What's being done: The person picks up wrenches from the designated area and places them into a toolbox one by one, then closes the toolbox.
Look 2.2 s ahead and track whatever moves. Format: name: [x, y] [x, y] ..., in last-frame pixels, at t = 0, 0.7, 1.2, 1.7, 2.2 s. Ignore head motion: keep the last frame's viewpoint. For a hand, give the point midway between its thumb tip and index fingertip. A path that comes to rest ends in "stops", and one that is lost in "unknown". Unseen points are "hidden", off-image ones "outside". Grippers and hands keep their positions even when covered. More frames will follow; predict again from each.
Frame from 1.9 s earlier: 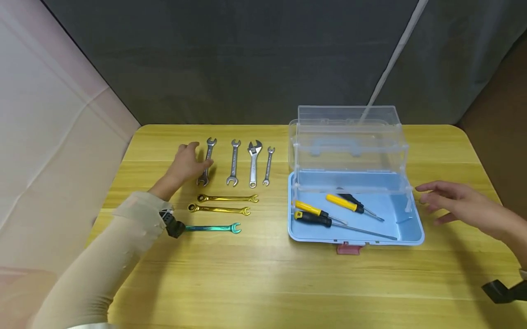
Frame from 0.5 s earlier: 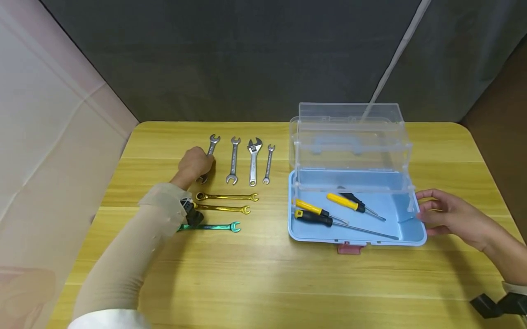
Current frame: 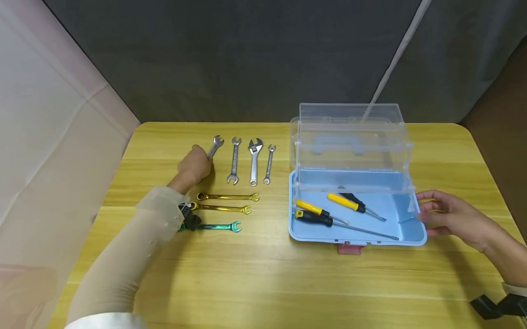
large silver open-end wrench: [210, 155] [203, 155] [201, 152] [201, 147] [213, 133]
left hand: [195, 157] [191, 158] [192, 153] [188, 149] [199, 135]

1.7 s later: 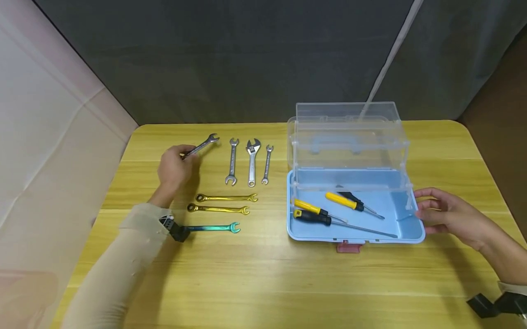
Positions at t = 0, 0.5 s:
large silver open-end wrench: [198, 148] [211, 134]
left hand: [186, 151] [197, 137]

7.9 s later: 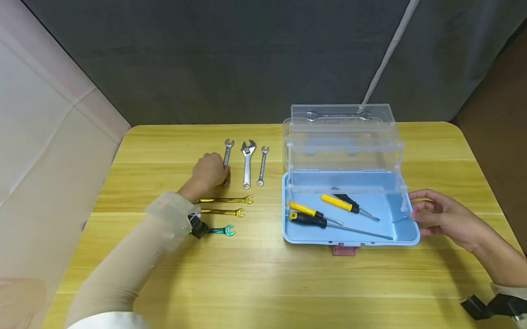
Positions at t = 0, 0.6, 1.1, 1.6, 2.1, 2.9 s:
medium silver open-end wrench: [226, 163] [222, 158] [217, 152] [214, 146] [216, 138] [234, 117]
left hand: [213, 169] [208, 166] [204, 155] [200, 149] [200, 141] [217, 121]

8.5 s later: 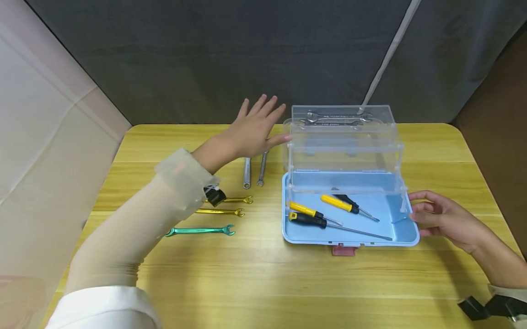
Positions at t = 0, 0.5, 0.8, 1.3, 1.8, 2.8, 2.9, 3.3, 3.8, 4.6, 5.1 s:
silver adjustable wrench: [248, 166] [248, 166] [248, 166] [248, 166] [246, 163] [241, 159] [239, 159] [235, 152] [236, 148] [236, 141] [239, 134]

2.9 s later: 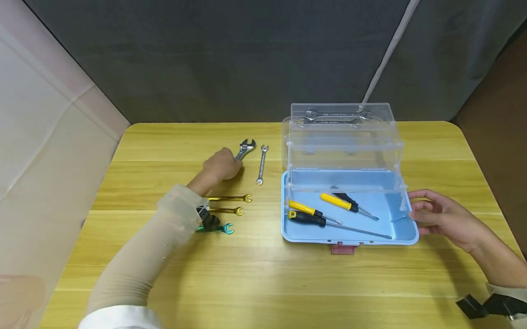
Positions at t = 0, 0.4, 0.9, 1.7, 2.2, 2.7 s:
silver adjustable wrench: [238, 158] [234, 151] [235, 147] [235, 139] [238, 132] [249, 123]
left hand: [224, 163] [222, 153] [221, 149] [219, 141] [222, 133] [233, 125]

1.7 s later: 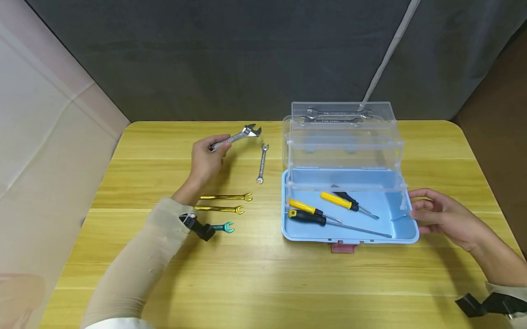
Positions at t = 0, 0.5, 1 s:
silver adjustable wrench: [236, 138] [238, 131] [250, 121]
left hand: [220, 140] [222, 132] [234, 123]

